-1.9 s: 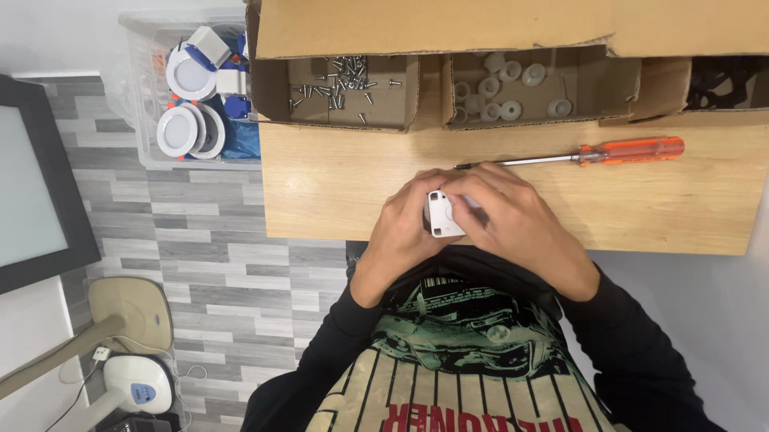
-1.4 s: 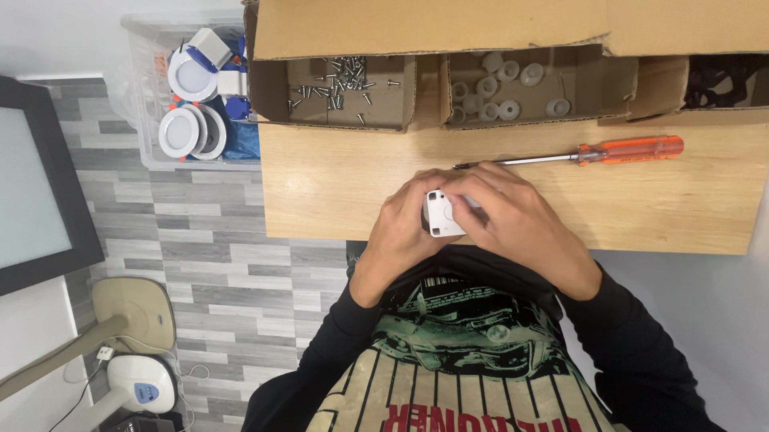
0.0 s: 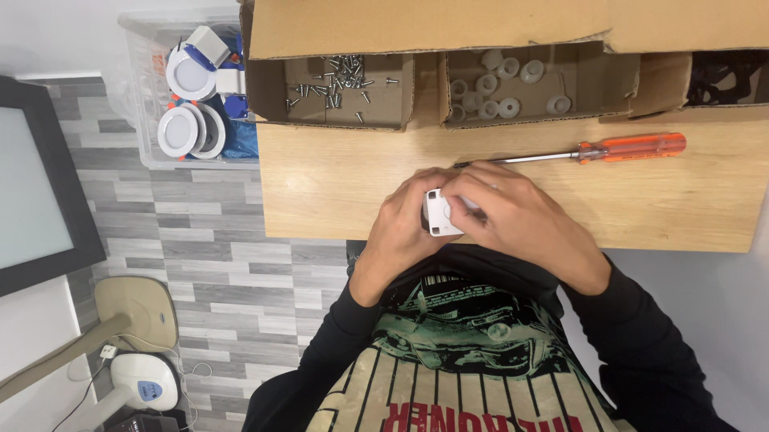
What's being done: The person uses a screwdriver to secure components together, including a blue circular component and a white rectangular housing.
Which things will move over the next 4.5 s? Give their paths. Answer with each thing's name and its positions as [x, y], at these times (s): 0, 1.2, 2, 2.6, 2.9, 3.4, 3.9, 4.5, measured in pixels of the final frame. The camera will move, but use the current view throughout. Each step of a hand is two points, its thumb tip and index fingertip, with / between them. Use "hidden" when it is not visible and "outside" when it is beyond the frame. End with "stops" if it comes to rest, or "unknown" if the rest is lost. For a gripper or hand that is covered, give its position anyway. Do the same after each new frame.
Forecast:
white rectangular housing: [442, 211] [444, 214] [454, 210] [454, 211] [455, 212] [450, 218] [448, 210] [445, 247]
white semicircular paper piece: hidden hidden [511, 186] [589, 216] [601, 213] [588, 208] [523, 195] [513, 207]
left hand: [471, 224]/[449, 178] [469, 224]/[448, 181] [472, 223]/[455, 182] [481, 230]/[459, 186] [484, 232]/[460, 186] [488, 253]/[464, 181] [472, 239]/[431, 199] [477, 265]/[456, 215]
right hand: [450, 194]/[456, 207] [451, 191]/[460, 206] [486, 187]/[476, 186] [591, 208]/[583, 208] [648, 221]/[596, 201] [527, 232]/[536, 214] [515, 201]/[514, 199] [519, 209]/[522, 209]

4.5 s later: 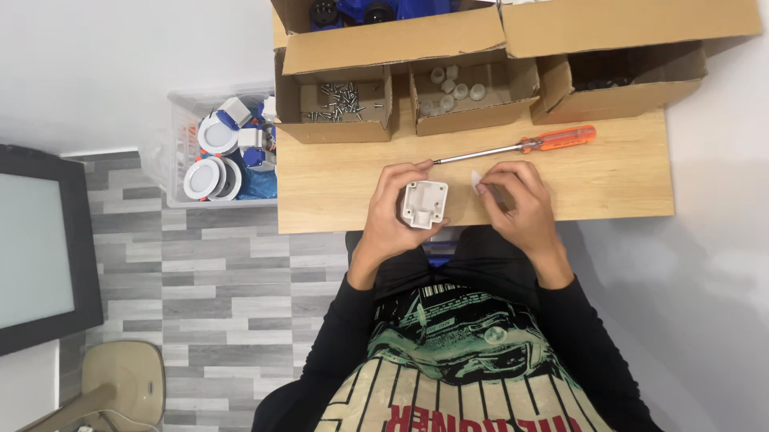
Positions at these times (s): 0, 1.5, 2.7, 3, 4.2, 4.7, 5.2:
white rectangular housing: [423, 204] [427, 206] [430, 191] [401, 189] [465, 207] [467, 203] [466, 184]
white semicircular paper piece: [476, 181] [497, 169] [503, 173] [506, 174] hidden hidden hidden
left hand: [450, 221]/[428, 174] [434, 216]/[438, 175] [446, 212]/[416, 173] [398, 203]/[410, 169] [459, 222]/[456, 181] [465, 229]/[461, 177] [457, 209]/[453, 161]
right hand: [481, 183]/[483, 182] [479, 183]/[484, 180] [468, 183]/[479, 179] [471, 184]/[481, 180] [464, 240]/[473, 190] [465, 226]/[471, 177] [482, 218]/[478, 175]

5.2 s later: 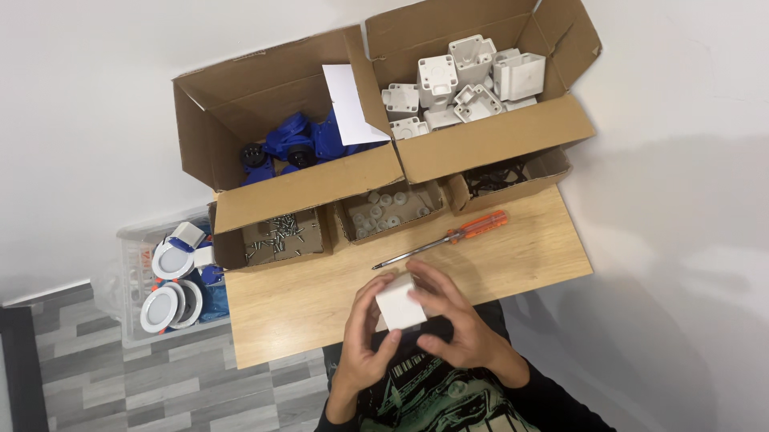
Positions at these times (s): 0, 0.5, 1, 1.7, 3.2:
white rectangular housing: [400, 304] [405, 308] [409, 311] [413, 291] hidden
left hand: [398, 328]/[385, 282] [404, 334]/[391, 283] [404, 337]/[391, 299] [400, 317]/[380, 278] [264, 320]/[262, 311]
right hand: [420, 336]/[407, 296] [417, 330]/[412, 294] [418, 341]/[407, 291] [437, 307]/[421, 266] [488, 239]/[480, 224]

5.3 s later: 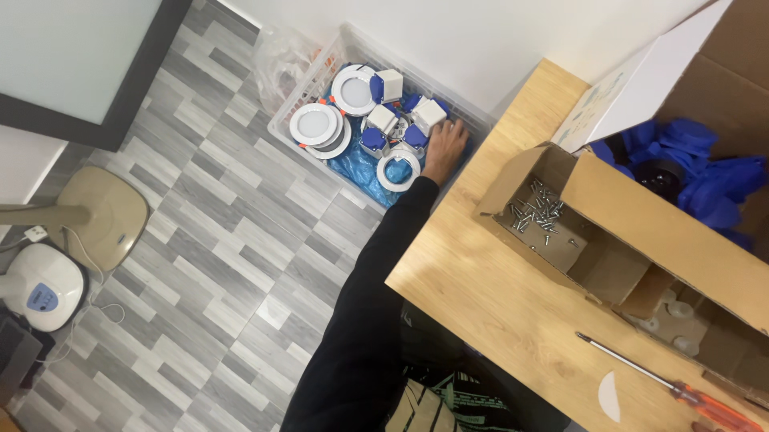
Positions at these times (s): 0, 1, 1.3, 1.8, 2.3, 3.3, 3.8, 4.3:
white housing with blue cap: hidden [389, 173] [398, 241] [589, 393] [596, 395] [600, 393] [612, 407] [613, 409]
left hand: [460, 137]/[464, 131] [404, 193]/[391, 156] [409, 262]/[406, 226] [580, 419]/[616, 399] [605, 431]/[640, 414] outside/[622, 400] [626, 430]/[645, 431] [623, 428]/outside

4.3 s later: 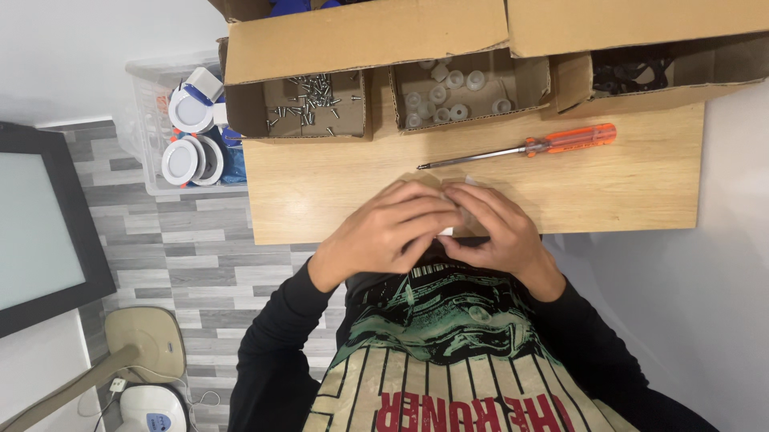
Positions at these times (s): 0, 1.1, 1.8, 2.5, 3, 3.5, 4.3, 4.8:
white housing with blue cap: [437, 217] [432, 213] [427, 212] [427, 215] [423, 224] [398, 212] [423, 185] [423, 185]
orange-handled screwdriver: [524, 148] [524, 148] [524, 148] [524, 148] [524, 148] [538, 159] [571, 210] [561, 208]
left hand: [443, 227]/[466, 223] [448, 211]/[450, 206] [400, 122]/[415, 109] [427, 183]/[443, 178] [404, 244]/[441, 243] [390, 242]/[415, 204] [445, 205]/[429, 167] [445, 206]/[428, 168]
right hand: [439, 231]/[448, 191] [438, 229]/[447, 192] [438, 231]/[444, 192] [445, 235]/[456, 192] [559, 170]/[577, 139] [579, 184]/[588, 154] [650, 212]/[640, 202] [635, 210]/[622, 204]

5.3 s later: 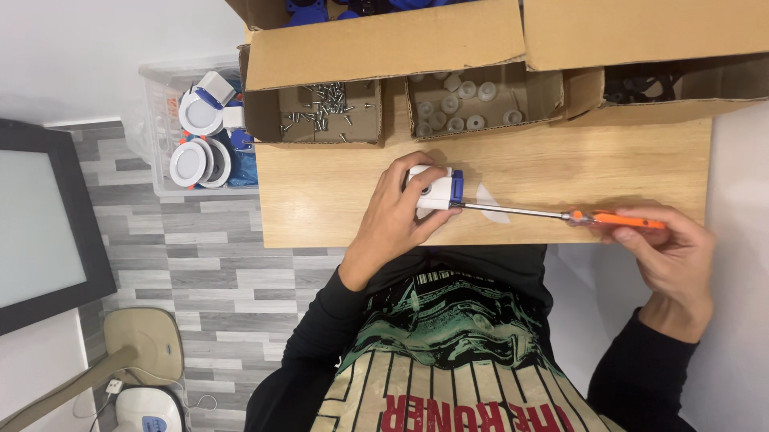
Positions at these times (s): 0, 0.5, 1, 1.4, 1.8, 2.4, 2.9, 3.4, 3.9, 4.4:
right hand: [618, 236]/[619, 213] [615, 222]/[603, 216] [605, 234]/[619, 208] [618, 228]/[621, 213] [617, 232]/[620, 211] [612, 241]/[627, 224] [611, 227]/[614, 219] [616, 217]/[612, 209] [610, 242]/[627, 223] [617, 228]/[619, 217]

